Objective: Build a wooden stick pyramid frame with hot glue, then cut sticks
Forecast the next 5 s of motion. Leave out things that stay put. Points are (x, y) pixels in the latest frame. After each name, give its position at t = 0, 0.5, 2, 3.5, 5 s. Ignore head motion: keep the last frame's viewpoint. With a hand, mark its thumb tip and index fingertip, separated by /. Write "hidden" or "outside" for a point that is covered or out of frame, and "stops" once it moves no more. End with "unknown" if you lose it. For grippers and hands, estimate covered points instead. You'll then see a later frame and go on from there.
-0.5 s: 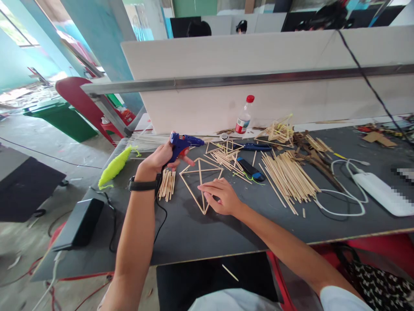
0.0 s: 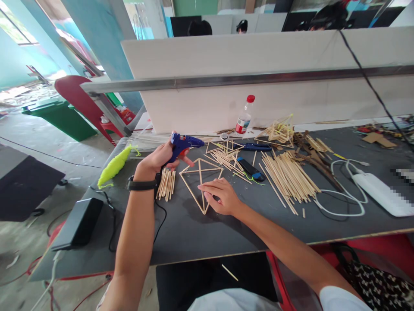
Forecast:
blue hot glue gun: (182, 144) (182, 145) (158, 147) (162, 147) (162, 144)
left hand: (178, 132)/(184, 154) (179, 133)/(185, 154) (159, 138)/(158, 151) (159, 139)/(159, 149) (157, 134)/(157, 144)

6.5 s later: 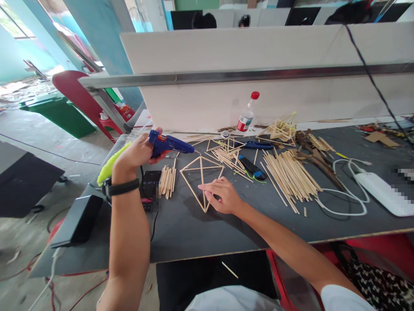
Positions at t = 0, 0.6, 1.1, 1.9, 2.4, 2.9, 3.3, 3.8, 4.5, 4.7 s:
blue hot glue gun: (168, 144) (168, 145) (169, 145) (168, 146) (168, 145) (158, 142) (162, 142) (158, 142) (166, 147) (166, 147)
left hand: (162, 138)/(161, 146) (166, 138)/(162, 146) (165, 137)/(162, 148) (166, 138)/(162, 149) (165, 134)/(162, 154) (158, 134)/(156, 144) (157, 129)/(153, 145) (156, 126)/(153, 141) (164, 135)/(160, 151) (163, 134)/(161, 150)

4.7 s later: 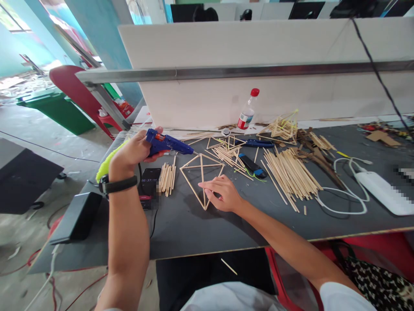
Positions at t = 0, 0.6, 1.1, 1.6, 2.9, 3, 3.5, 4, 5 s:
blue hot glue gun: (166, 143) (166, 143) (168, 143) (164, 140) (172, 134) (170, 134) (148, 132) (162, 145) (158, 142)
left hand: (163, 130)/(160, 146) (163, 131)/(161, 145) (165, 132)/(162, 145) (160, 129)/(159, 142) (169, 121)/(174, 140) (167, 120)/(172, 141) (146, 119)/(157, 145) (162, 131)/(170, 150) (158, 129)/(163, 148)

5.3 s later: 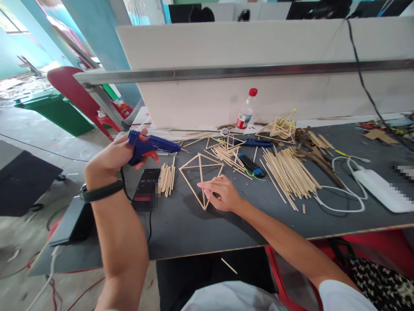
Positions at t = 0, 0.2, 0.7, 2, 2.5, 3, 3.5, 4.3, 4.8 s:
blue hot glue gun: (148, 145) (148, 147) (164, 146) (161, 147) (166, 145) (161, 148) (168, 145) (159, 147) (150, 142)
left hand: (148, 132)/(151, 150) (151, 135)/(151, 155) (166, 134)/(169, 149) (162, 135)/(164, 156) (165, 133)/(168, 150) (161, 135)/(169, 151) (166, 131)/(176, 146) (158, 133)/(167, 151) (146, 133)/(149, 152)

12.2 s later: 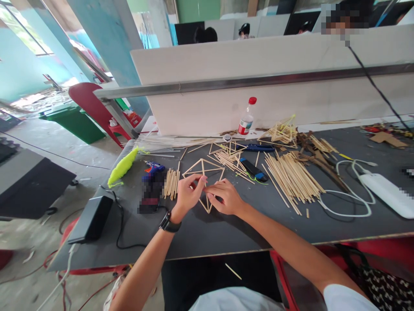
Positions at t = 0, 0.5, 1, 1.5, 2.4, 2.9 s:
left hand: (204, 177)/(207, 180) (204, 176)/(207, 180) (203, 176)/(205, 180) (198, 173)/(200, 176) (196, 172)/(200, 173) (195, 173)/(198, 172)
right hand: (207, 194)/(200, 193) (219, 174)/(216, 164) (217, 171)/(213, 164) (220, 172)/(215, 170) (219, 176)/(215, 175) (220, 175)/(216, 174)

